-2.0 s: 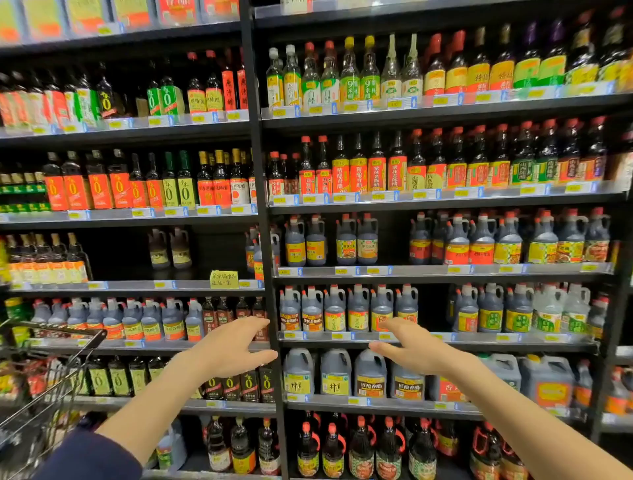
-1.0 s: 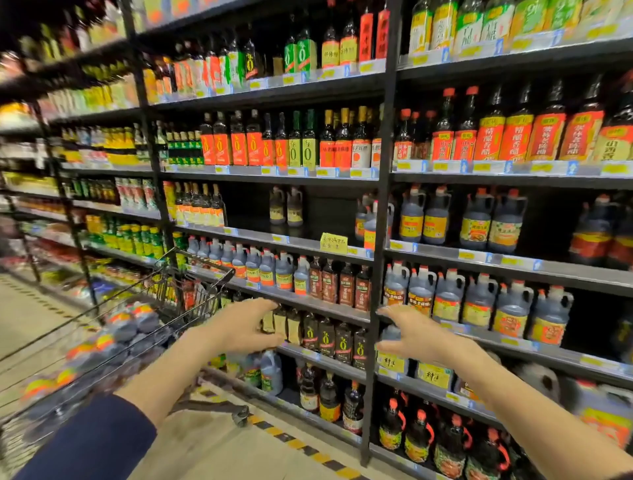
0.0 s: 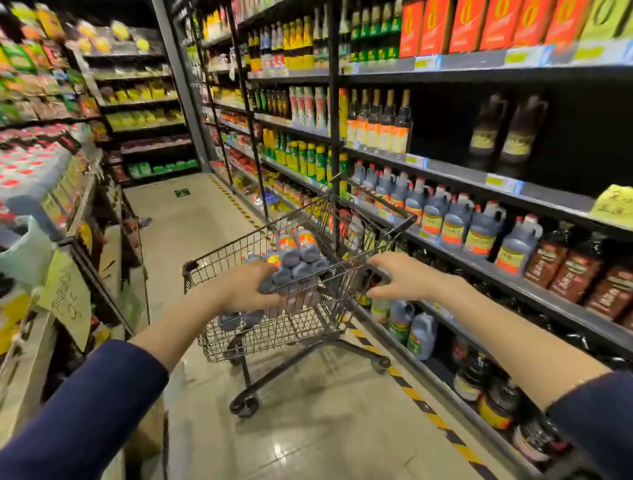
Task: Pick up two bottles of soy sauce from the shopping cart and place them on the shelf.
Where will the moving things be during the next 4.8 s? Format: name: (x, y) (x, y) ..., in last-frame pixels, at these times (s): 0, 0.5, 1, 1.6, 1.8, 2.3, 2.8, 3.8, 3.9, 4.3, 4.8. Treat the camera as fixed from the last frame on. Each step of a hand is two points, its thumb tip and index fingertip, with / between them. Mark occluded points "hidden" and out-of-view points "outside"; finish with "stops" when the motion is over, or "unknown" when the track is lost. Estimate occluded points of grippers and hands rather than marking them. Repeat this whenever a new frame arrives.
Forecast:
soy sauce jug with red cap and orange label with yellow circle: (289, 249) (289, 249) (289, 249) (289, 249) (289, 249) (289, 249) (286, 247) (280, 240) (278, 240) (278, 239) (275, 210)
soy sauce jug with red cap and orange label with yellow circle: (308, 245) (308, 245) (308, 245) (308, 245) (308, 245) (308, 245) (305, 243) (303, 247) (302, 247) (303, 249) (306, 223)
left hand: (291, 298)/(274, 274) (287, 252)/(271, 245) (279, 233)/(269, 234) (282, 232)/(272, 237) (285, 234)/(276, 238) (298, 245)/(284, 246) (298, 246)/(285, 250) (286, 228)/(280, 244) (286, 228)/(279, 244) (287, 231)/(279, 242) (285, 204)/(276, 212)
right hand: (364, 290)/(366, 256) (340, 242)/(339, 229) (319, 227)/(316, 217) (304, 220)/(309, 215) (308, 222)/(310, 218) (309, 229)/(309, 227) (307, 236)/(309, 235) (292, 238)/(303, 250) (291, 237)/(302, 249) (294, 243)/(302, 249) (296, 221)/(301, 225)

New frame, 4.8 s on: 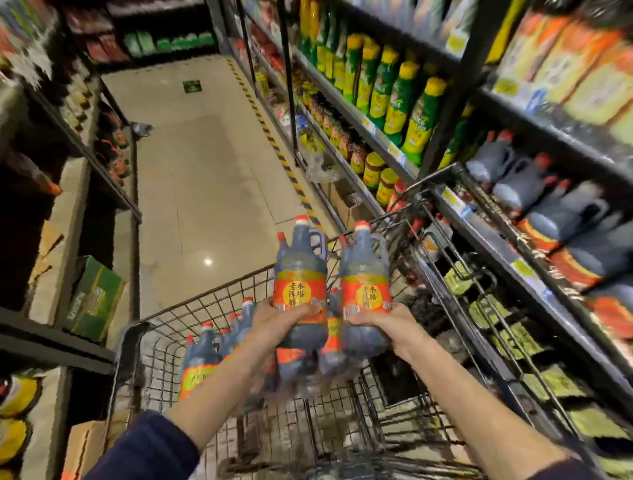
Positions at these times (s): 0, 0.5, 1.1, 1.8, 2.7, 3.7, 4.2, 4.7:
soy sauce jug with red cap and orange label with yellow circle: (300, 288) (362, 255) outside hidden hidden hidden hidden hidden
soy sauce jug with red cap and orange label with yellow circle: (365, 292) (495, 308) hidden hidden hidden hidden hidden hidden
left hand: (326, 306)/(302, 299) (376, 332)/(359, 294) outside unknown
right hand: (346, 327)/(356, 312) (422, 383)/(465, 345) unknown

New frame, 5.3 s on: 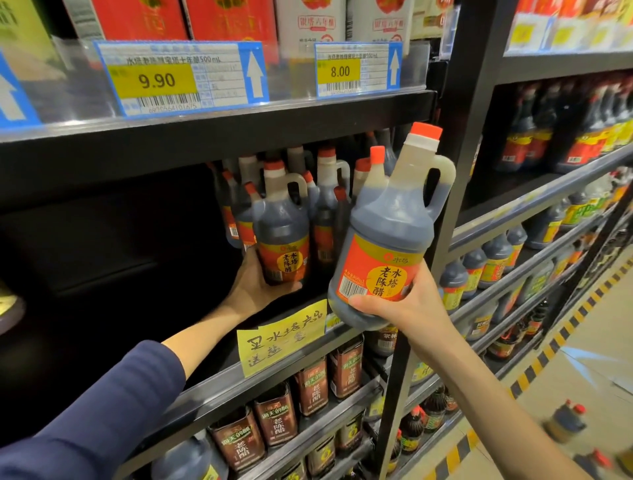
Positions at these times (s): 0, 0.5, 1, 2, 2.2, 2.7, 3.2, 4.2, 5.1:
soy sauce jug with red cap and orange label with yellow circle: (387, 240) (393, 245) (391, 243) (330, 210) (321, 206) (315, 241) (313, 256) (311, 254) (314, 251)
left hand: (306, 287)/(269, 237) (309, 278)/(267, 240) (338, 280)/(312, 206) (346, 247)/(324, 196) (337, 249)/(310, 185) (327, 279)/(311, 223) (325, 284)/(306, 247) (307, 317)/(300, 295) (324, 270)/(282, 237)
right hand: (349, 302)/(381, 252) (348, 311)/(385, 257) (343, 319)/(379, 258) (322, 283)/(337, 221) (311, 274)/(334, 219) (310, 299)/(328, 249) (311, 307)/(330, 254) (325, 304)/(334, 279) (326, 309)/(340, 280)

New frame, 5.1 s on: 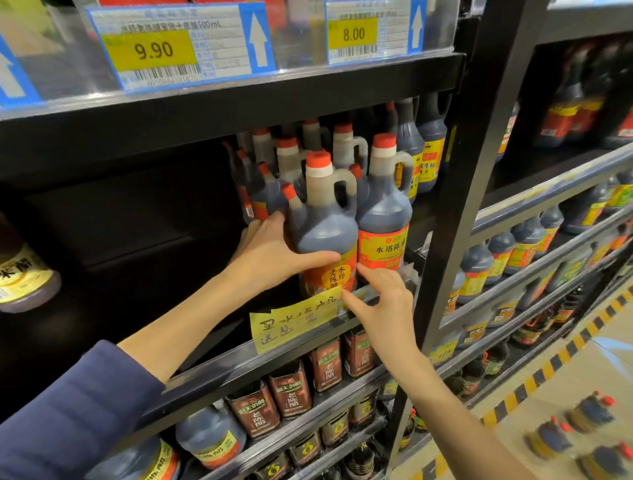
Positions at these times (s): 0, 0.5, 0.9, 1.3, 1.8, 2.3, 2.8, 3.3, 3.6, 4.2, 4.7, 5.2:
left hand: (336, 252)/(295, 217) (336, 254)/(293, 213) (340, 255)/(302, 213) (306, 323)/(293, 272) outside unknown
right hand: (339, 291)/(354, 262) (342, 293)/(354, 271) (340, 286)/(353, 268) (346, 319)/(355, 288) outside/(358, 428) outside unknown

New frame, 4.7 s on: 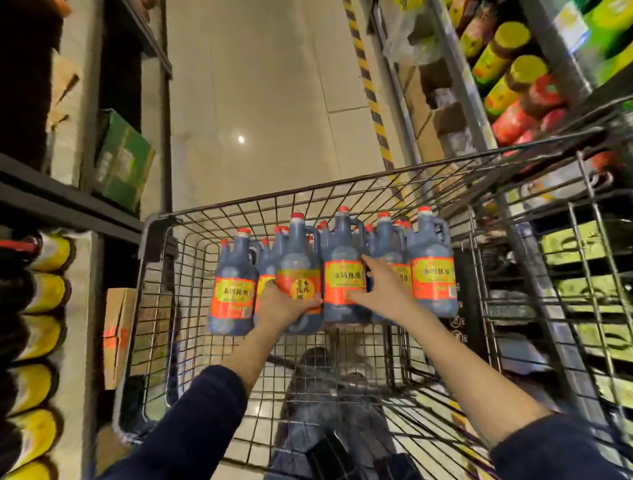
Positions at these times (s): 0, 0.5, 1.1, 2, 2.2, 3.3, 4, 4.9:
soy sauce jug with red cap and orange label with yellow circle: (298, 278) (292, 287) (261, 298) (264, 298) (268, 297) (267, 273) (499, 398) hidden
soy sauce jug with red cap and yellow-and-orange label: (344, 271) (344, 271) (344, 271) (342, 271) (341, 271) (362, 274) (617, 422) hidden
left hand: (322, 301)/(288, 282) (311, 308)/(289, 296) (271, 316)/(262, 305) (266, 305)/(265, 301) (268, 304)/(271, 298) (281, 306)/(271, 279) outside/(467, 388) unknown
right hand: (346, 294)/(352, 264) (341, 296)/(347, 282) (332, 293)/(354, 274) (322, 293)/(352, 275) (315, 296)/(337, 281) (345, 306)/(365, 281) outside/(632, 466) unknown

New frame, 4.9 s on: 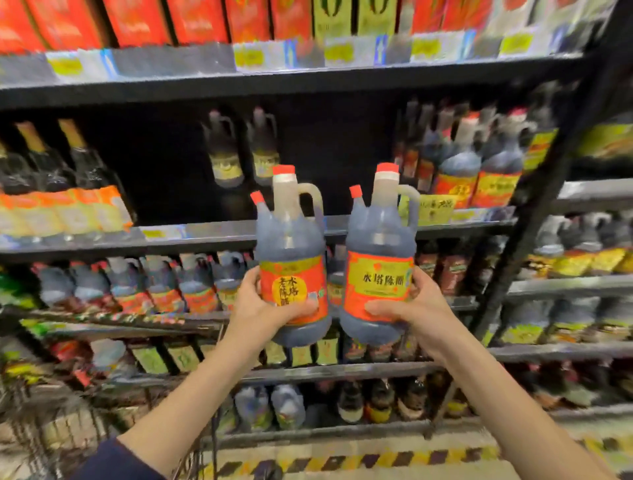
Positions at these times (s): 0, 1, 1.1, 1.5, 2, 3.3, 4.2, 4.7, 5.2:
soy sauce jug with red cap and orange label with yellow circle: (292, 265) (370, 150) (376, 149) (395, 158) (400, 157) (402, 154) (401, 153) (406, 123) (406, 123)
soy sauce jug with red cap and yellow-and-orange label: (378, 263) (440, 188) (443, 185) (457, 180) (463, 179) (463, 179) (464, 179) (452, 174) (442, 158)
left hand: (315, 300)/(279, 265) (375, 199)/(363, 153) (377, 198)/(366, 153) (392, 196)/(380, 155) (410, 192)/(384, 164) (401, 197)/(385, 170) (397, 199)/(386, 170) (442, 164)/(430, 136) (445, 168)/(450, 138)
right hand: (363, 312)/(379, 271) (404, 214)/(435, 196) (408, 212)/(439, 194) (426, 206)/(447, 188) (435, 205)/(451, 188) (434, 203)/(451, 188) (438, 205)/(453, 186) (425, 203)/(444, 179) (412, 199)/(439, 160)

